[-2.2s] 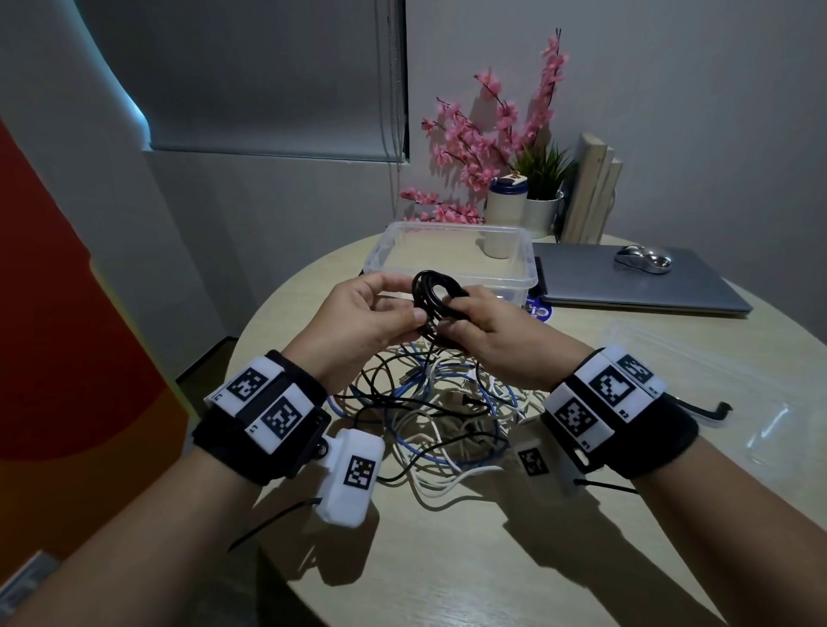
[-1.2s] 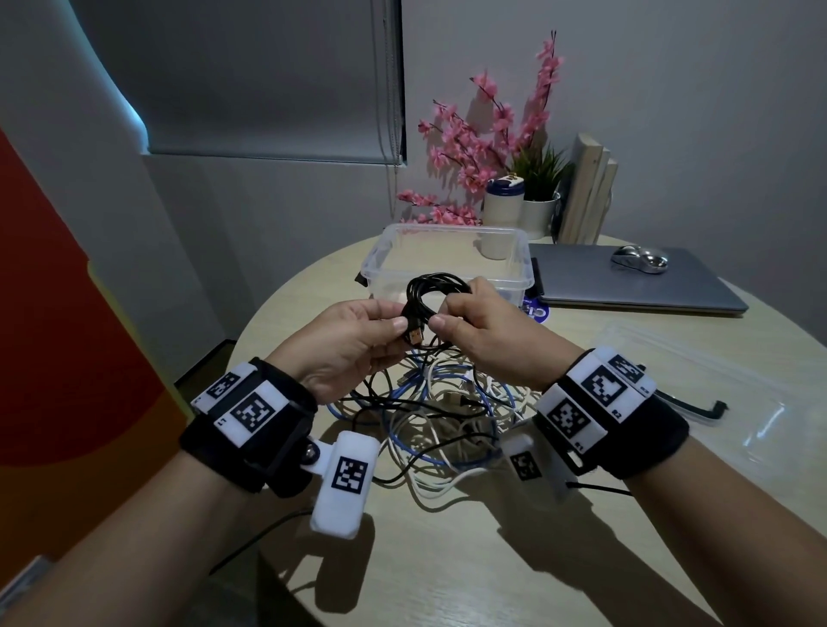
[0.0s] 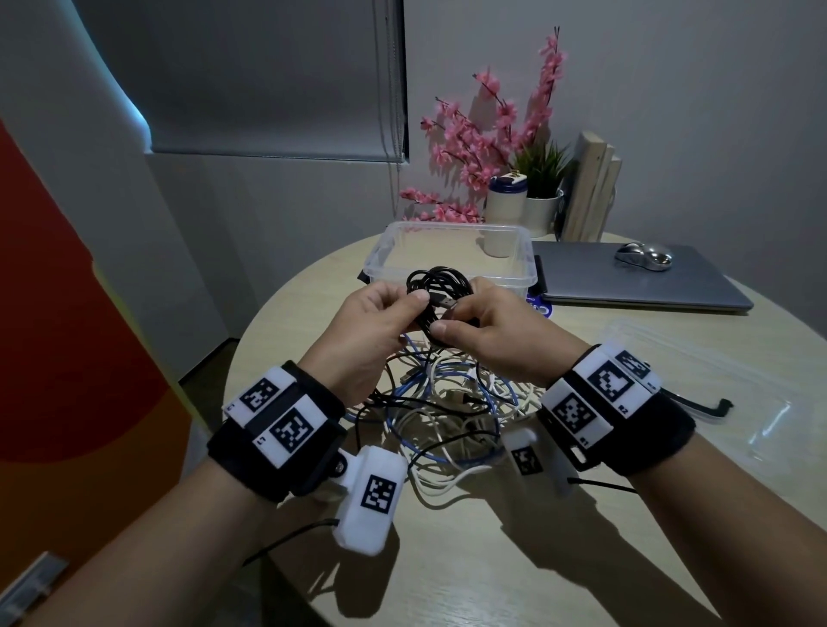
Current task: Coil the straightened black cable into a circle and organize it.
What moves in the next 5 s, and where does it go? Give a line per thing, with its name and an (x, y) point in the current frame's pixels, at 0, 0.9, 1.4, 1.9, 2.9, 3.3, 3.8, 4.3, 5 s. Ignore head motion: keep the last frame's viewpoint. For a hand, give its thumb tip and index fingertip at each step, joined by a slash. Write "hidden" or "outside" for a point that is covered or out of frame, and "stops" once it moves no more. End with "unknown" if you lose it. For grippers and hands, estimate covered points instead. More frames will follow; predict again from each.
thin black coiled cable: (439, 295) (432, 315) (442, 331) (440, 331) (438, 322) (442, 336) (434, 340) (424, 326) (430, 325)
left hand: (423, 290)/(419, 302) (418, 314)/(423, 299) (440, 331)/(452, 327) (424, 289)/(436, 322) (418, 273)/(419, 318) (428, 294)/(427, 329) (426, 304)/(418, 335) (406, 287)/(415, 317) (410, 283)/(420, 329)
right hand: (427, 323)/(442, 344) (436, 314)/(424, 276) (440, 289)/(423, 298) (436, 301)/(419, 297) (464, 325)/(434, 309) (482, 297)/(472, 292) (481, 295)/(475, 288) (452, 329)/(453, 317) (447, 329)/(451, 309)

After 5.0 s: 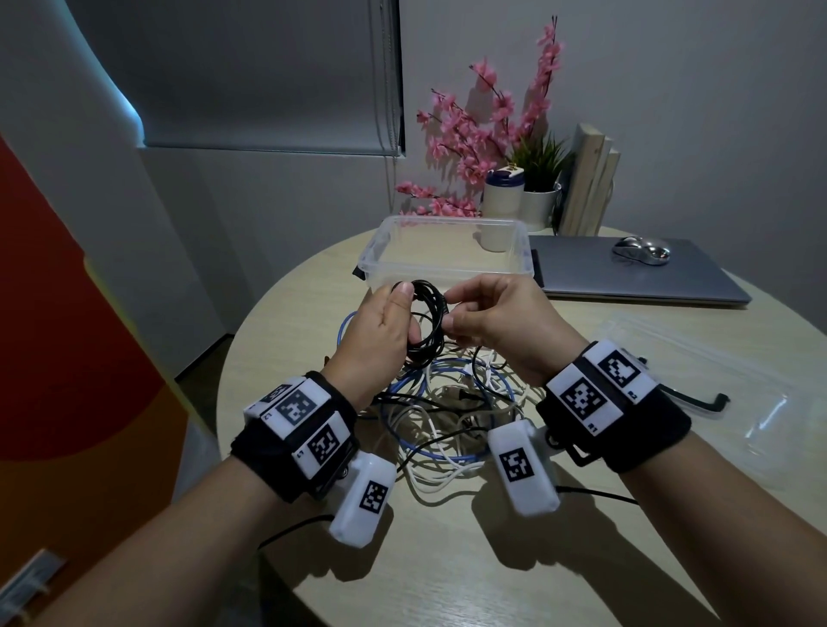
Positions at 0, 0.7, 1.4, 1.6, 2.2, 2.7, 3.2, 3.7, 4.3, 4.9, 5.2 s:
thin black coiled cable: (425, 321) (423, 316) (422, 323) (422, 321) (421, 327) (421, 321) (423, 327) (423, 338) (420, 343) (434, 323) (438, 334)
left hand: (404, 278)/(414, 325) (441, 316)/(428, 299) (430, 331)/(431, 303) (431, 336)/(433, 306) (432, 343)/(429, 312) (431, 328)/(426, 303) (437, 316)/(435, 310) (414, 287)/(437, 325) (416, 296)/(439, 312) (416, 298)/(431, 321) (422, 306)/(438, 323)
right hand: (442, 325)/(446, 304) (453, 328)/(456, 314) (454, 333)/(455, 317) (450, 334)/(453, 321) (457, 334)/(452, 322) (450, 335)/(449, 319) (450, 332)/(445, 322) (439, 340)/(437, 332) (426, 337)/(427, 312) (443, 313)/(429, 302) (436, 316)/(428, 312)

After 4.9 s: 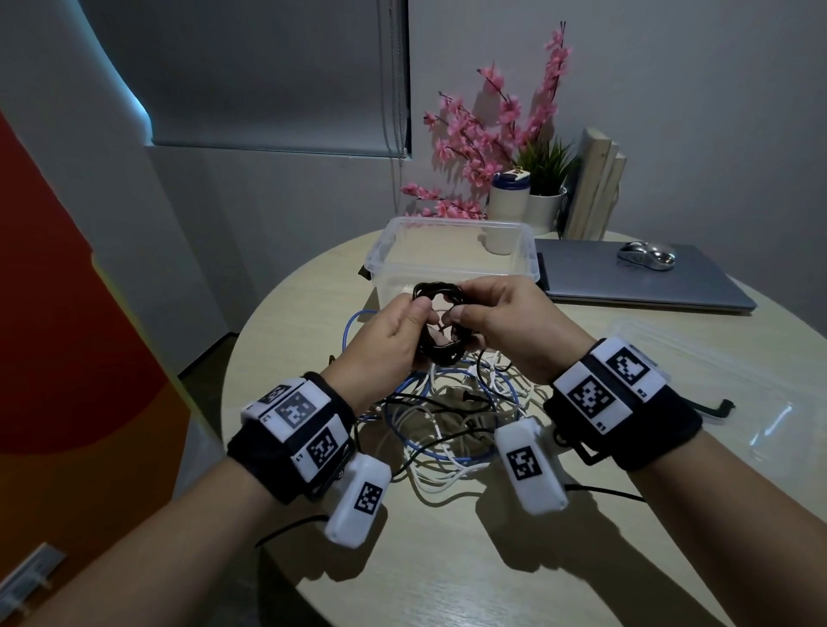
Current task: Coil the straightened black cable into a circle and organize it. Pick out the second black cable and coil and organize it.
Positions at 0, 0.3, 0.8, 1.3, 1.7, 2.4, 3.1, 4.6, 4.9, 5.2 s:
thin black coiled cable: (441, 323) (444, 334) (388, 361) (294, 413) (279, 433) (297, 434) hidden hidden hidden hidden
thick black USB cable: (401, 402) (401, 402) (401, 402) (341, 414) (336, 399) (382, 340) (394, 314) (418, 342) (445, 328) (448, 315)
left hand: (422, 298)/(437, 322) (429, 306)/(444, 324) (372, 336)/(376, 321) (275, 397)/(282, 396) (279, 408)/(281, 414) (321, 355)/(328, 334) (316, 261)/(332, 253) (416, 314)/(417, 307) (438, 335)/(458, 315) (416, 287)/(429, 277)
right hand: (449, 313)/(435, 302) (442, 316)/(434, 312) (400, 332)/(407, 338) (349, 385)/(337, 395) (383, 386)/(375, 385) (422, 298)/(419, 307) (464, 311)/(460, 321) (443, 305)/(446, 333) (466, 269)/(456, 294) (479, 256)/(472, 290)

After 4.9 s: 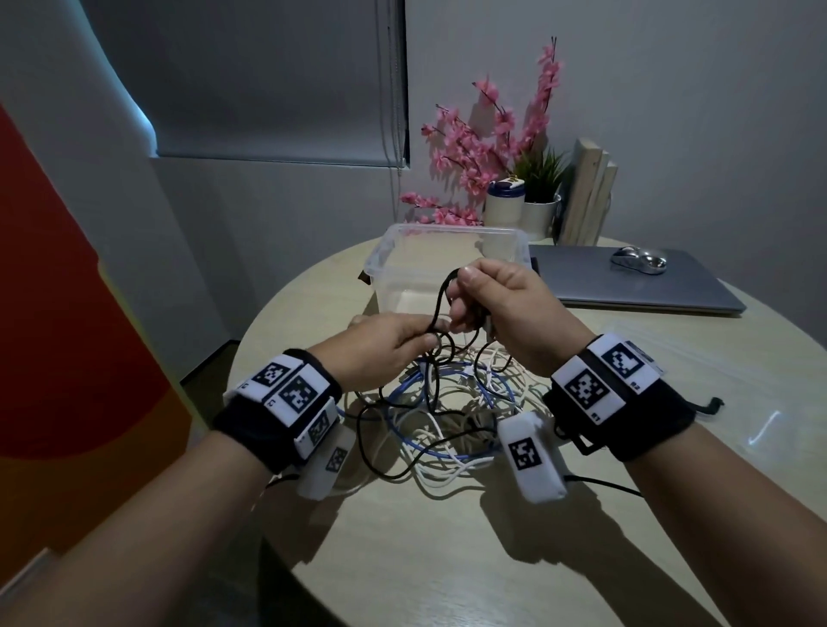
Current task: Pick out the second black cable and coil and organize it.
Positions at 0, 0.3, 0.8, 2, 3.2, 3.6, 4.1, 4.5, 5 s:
thick black USB cable: (439, 323) (440, 309) (437, 322) (436, 291) (452, 316) (450, 328) (442, 316) (436, 322) (436, 311)
left hand: (435, 334)/(454, 315) (413, 288)/(425, 278) (424, 291)/(433, 285) (381, 271)/(403, 270) (435, 331)/(434, 302) (431, 287)/(443, 277) (440, 294)/(444, 282) (434, 279)/(440, 301) (429, 312)/(425, 314)
right hand: (461, 271)/(451, 294) (473, 259)/(467, 290) (458, 283)/(444, 309) (485, 259)/(512, 283) (478, 275)/(469, 291) (452, 280)/(470, 310) (468, 262)/(447, 294) (455, 261)/(455, 301) (460, 266)/(447, 293)

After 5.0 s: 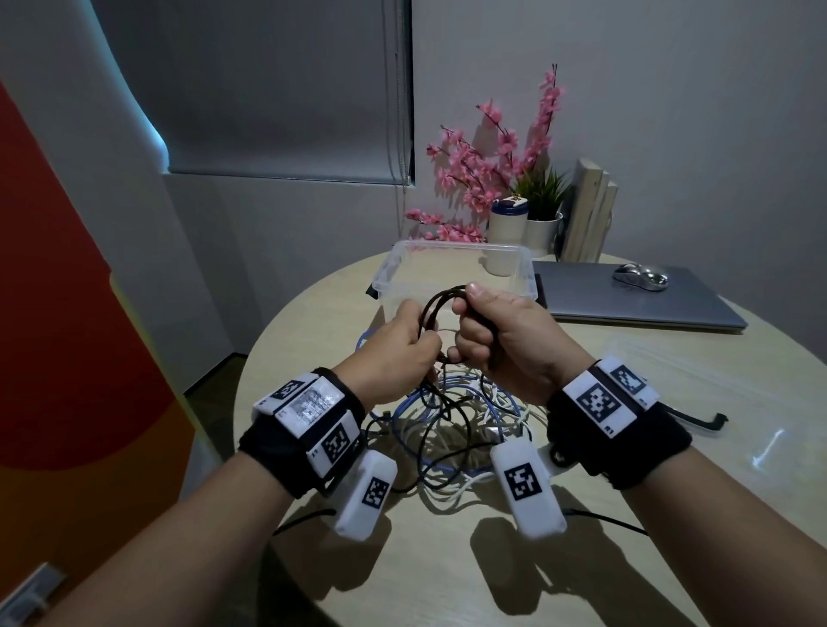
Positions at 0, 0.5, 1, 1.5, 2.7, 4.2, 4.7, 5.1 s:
thick black USB cable: (445, 326) (448, 334) (467, 317) (487, 326) (487, 305) (472, 312) (506, 279) (488, 305)
left hand: (437, 327)/(433, 329) (438, 309)/(455, 314) (445, 319)/(447, 320) (468, 358)/(464, 370) (464, 324)/(439, 321) (413, 308)/(423, 316) (367, 337)/(381, 360) (438, 299)/(451, 279)
right hand: (469, 283)/(455, 309) (472, 302)/(447, 319) (496, 269)/(494, 294) (490, 281)/(484, 294) (522, 247)/(528, 284) (494, 278)/(491, 300) (537, 246)/(527, 266) (512, 261)/(505, 283)

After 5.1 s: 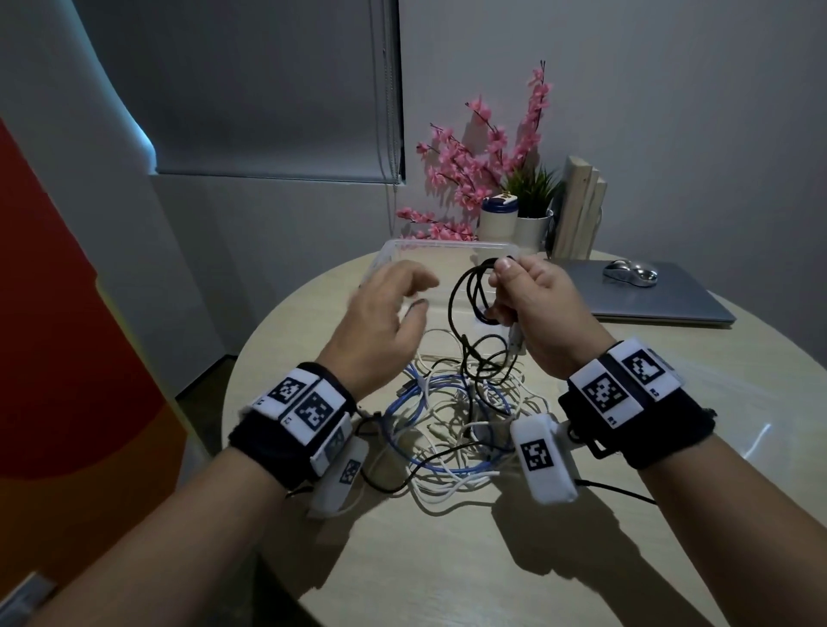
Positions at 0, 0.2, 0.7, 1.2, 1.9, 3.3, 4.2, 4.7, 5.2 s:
thick black USB cable: (476, 304) (471, 304) (472, 298) (485, 302) (468, 296) (497, 285) (483, 309) (491, 283) (480, 283)
left hand: (424, 298)/(437, 278) (472, 316)/(448, 298) (467, 307)/(471, 306) (479, 324)/(468, 321) (432, 285)/(438, 295) (410, 365)/(421, 369) (393, 304)/(381, 292) (379, 322)/(394, 327) (450, 356)/(442, 351)
right hand: (499, 259)/(492, 282) (498, 258)/(491, 281) (503, 248)/(493, 268) (517, 252)/(508, 269) (488, 274)/(477, 293) (541, 237)/(534, 261) (502, 273)/(512, 302) (515, 245)/(518, 274) (511, 238)/(504, 266)

